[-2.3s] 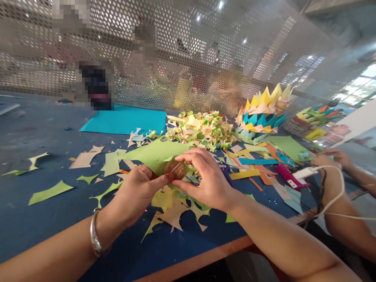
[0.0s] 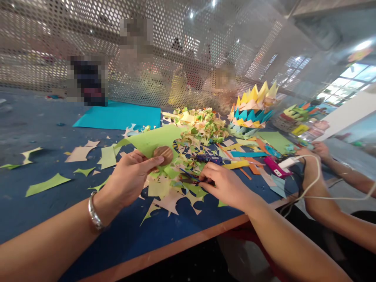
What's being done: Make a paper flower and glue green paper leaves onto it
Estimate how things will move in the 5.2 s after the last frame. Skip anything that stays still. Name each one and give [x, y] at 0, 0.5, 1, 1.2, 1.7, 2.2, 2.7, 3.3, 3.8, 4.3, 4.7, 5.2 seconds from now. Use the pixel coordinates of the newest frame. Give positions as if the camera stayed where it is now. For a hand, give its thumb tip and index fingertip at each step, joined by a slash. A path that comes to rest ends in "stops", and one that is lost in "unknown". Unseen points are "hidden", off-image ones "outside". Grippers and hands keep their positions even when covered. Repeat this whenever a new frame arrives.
light green paper sheet: [154, 141] [151, 139] [149, 139] [150, 137] [151, 138] [152, 141] [154, 144] [157, 145] [157, 146] [160, 146] stops
round brown cardboard template: [163, 155] [160, 152] [160, 152] [161, 152] [161, 152] [163, 153] [170, 157] [171, 159] [172, 161] stops
small red-handled scissors: [195, 179] [195, 177] [192, 178] [194, 179] [197, 175] [189, 159] stops
left hand: [169, 156]/[167, 155] [167, 154]/[165, 150] [167, 154]/[167, 150] [166, 153]/[166, 148] [167, 154]/[168, 153] [168, 155]/[166, 157] [174, 159]/[173, 164] [178, 160]/[177, 166] [179, 164]/[180, 167] [179, 162]/[181, 162] [178, 161]/[179, 158] [176, 161]/[176, 155]
right hand: [202, 182]/[202, 183] [201, 176]/[202, 178] [202, 182]/[203, 187] [198, 183]/[200, 185] [200, 181]/[203, 181] [189, 163]/[188, 169] [187, 162]/[188, 171] [189, 163]/[189, 174] [188, 164]/[191, 174] stops

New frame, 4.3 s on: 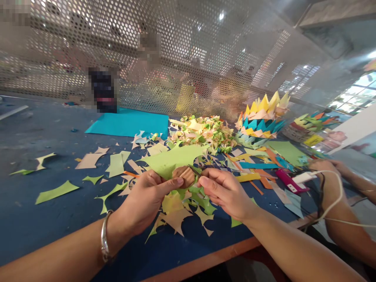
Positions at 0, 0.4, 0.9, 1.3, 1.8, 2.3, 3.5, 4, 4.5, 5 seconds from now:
light green paper sheet: [172, 158] [173, 158] [174, 158] [175, 158] [178, 157] [181, 157] [182, 159] [185, 162] [184, 160] [181, 161]
small red-handled scissors: [200, 173] [199, 173] [199, 174] [199, 174] [200, 175] [201, 177] [201, 181] stops
left hand: [190, 177]/[193, 177] [189, 175]/[190, 172] [188, 175]/[187, 168] [186, 175]/[181, 175] [187, 174]/[181, 169] [187, 174]/[171, 161] [187, 173]/[183, 168] [190, 177]/[189, 171] [191, 177]/[185, 170] [190, 180]/[182, 166]

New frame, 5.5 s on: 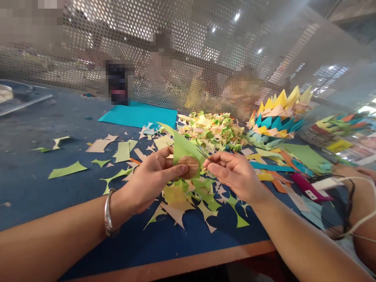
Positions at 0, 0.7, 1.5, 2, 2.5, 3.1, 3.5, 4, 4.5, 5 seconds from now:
light green paper sheet: [185, 147] [186, 152] [185, 152] [186, 150] [193, 157] [192, 156] [192, 156] [194, 158] [191, 158] [189, 154]
round brown cardboard template: [188, 167] [191, 173] [189, 170] [184, 166] [191, 175] [192, 175] [192, 176] [192, 177] stops
small red-handled scissors: [207, 158] [207, 167] [207, 166] [205, 168] [207, 173] [207, 174] [206, 173] [207, 174] stops
left hand: [194, 166]/[189, 156] [196, 174]/[193, 171] [194, 170]/[193, 165] [189, 164]/[190, 161] [198, 174]/[197, 166] [199, 174]/[191, 158] [199, 174]/[193, 162] [198, 176]/[192, 164] [196, 176]/[189, 162] [197, 178]/[190, 162]
right hand: [207, 167]/[206, 170] [199, 176]/[199, 169] [203, 175]/[204, 176] [204, 175]/[207, 183] [203, 177]/[210, 188] [205, 176]/[211, 188] [205, 176]/[209, 188] [205, 176]/[211, 187] [204, 176]/[210, 189] [204, 180]/[214, 191]

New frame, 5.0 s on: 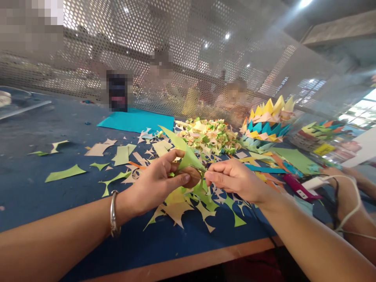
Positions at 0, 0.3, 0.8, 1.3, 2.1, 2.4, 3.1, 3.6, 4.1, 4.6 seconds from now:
light green paper sheet: [187, 154] [186, 153] [186, 146] [183, 140] [188, 142] [191, 141] [198, 140] [203, 139] stops
round brown cardboard template: [190, 177] [189, 177] [187, 173] [189, 174] [184, 167] [187, 170] [188, 171] [190, 175] [192, 177] [192, 179]
small red-handled scissors: [206, 174] [204, 173] [205, 161] [202, 163] [204, 168] [204, 169] [206, 169] [206, 170] [207, 172] [209, 172]
left hand: [196, 175]/[189, 161] [195, 176]/[187, 160] [193, 170]/[184, 156] [196, 172]/[191, 167] [193, 166]/[190, 167] [198, 170]/[195, 174] [198, 173]/[193, 181] [198, 178]/[193, 186] [202, 181]/[193, 191] [202, 183]/[195, 194]
right hand: [202, 178]/[211, 189] [199, 179]/[210, 187] [201, 170]/[204, 174] [192, 175]/[198, 173] [201, 176]/[211, 184] [201, 174]/[211, 185] [203, 174]/[211, 184] [203, 175]/[212, 184] [205, 177]/[218, 185] [206, 180]/[221, 186]

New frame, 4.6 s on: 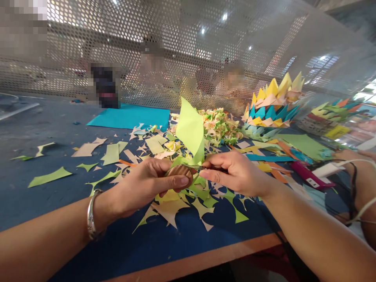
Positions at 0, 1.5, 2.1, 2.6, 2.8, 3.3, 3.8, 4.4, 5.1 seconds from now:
light green paper sheet: [191, 132] [173, 151] [172, 151] [171, 149] [169, 150] [173, 146] [169, 150] [168, 150] [167, 154]
round brown cardboard template: [181, 176] [181, 182] [183, 183] [183, 183] [181, 184] [181, 169] [180, 172] [181, 171] [178, 173]
small red-handled scissors: [201, 167] [203, 176] [203, 177] [200, 172] [197, 173] [201, 163] [200, 167] stops
left hand: [192, 181]/[186, 193] [191, 193]/[194, 200] [190, 194]/[194, 200] [191, 196]/[189, 203] [193, 194]/[190, 197] [190, 174]/[192, 179] [187, 174]/[186, 184] [189, 177]/[187, 189] [188, 179]/[182, 196]
right hand: [198, 176]/[216, 182] [199, 184]/[213, 187] [198, 186]/[214, 189] [192, 187]/[199, 181] [189, 187]/[195, 181] [189, 175]/[201, 176] [193, 175]/[206, 183] [195, 177]/[208, 186] [196, 178]/[211, 187]

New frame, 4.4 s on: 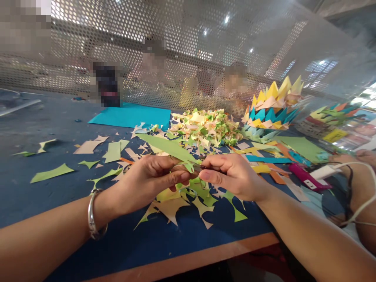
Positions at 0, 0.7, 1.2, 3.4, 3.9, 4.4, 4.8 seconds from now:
light green paper sheet: [172, 148] [171, 151] [171, 152] [171, 140] [138, 126] [146, 140] [146, 140]
round brown cardboard template: [182, 170] [180, 172] [179, 172] [180, 190] [180, 190] [180, 190] [177, 193]
small red-handled scissors: [203, 167] [201, 169] [201, 169] [200, 173] [202, 179] stops
left hand: [191, 175]/[189, 187] [190, 177]/[184, 193] [191, 181]/[181, 196] [154, 133]/[145, 155] [121, 131]/[113, 118] [176, 168]/[165, 159] [180, 199]/[174, 188]
right hand: [198, 175]/[209, 185] [198, 176]/[212, 185] [197, 177]/[213, 186] [193, 183]/[211, 183] [196, 188]/[209, 187] [200, 186]/[212, 186] [200, 188]/[211, 187]

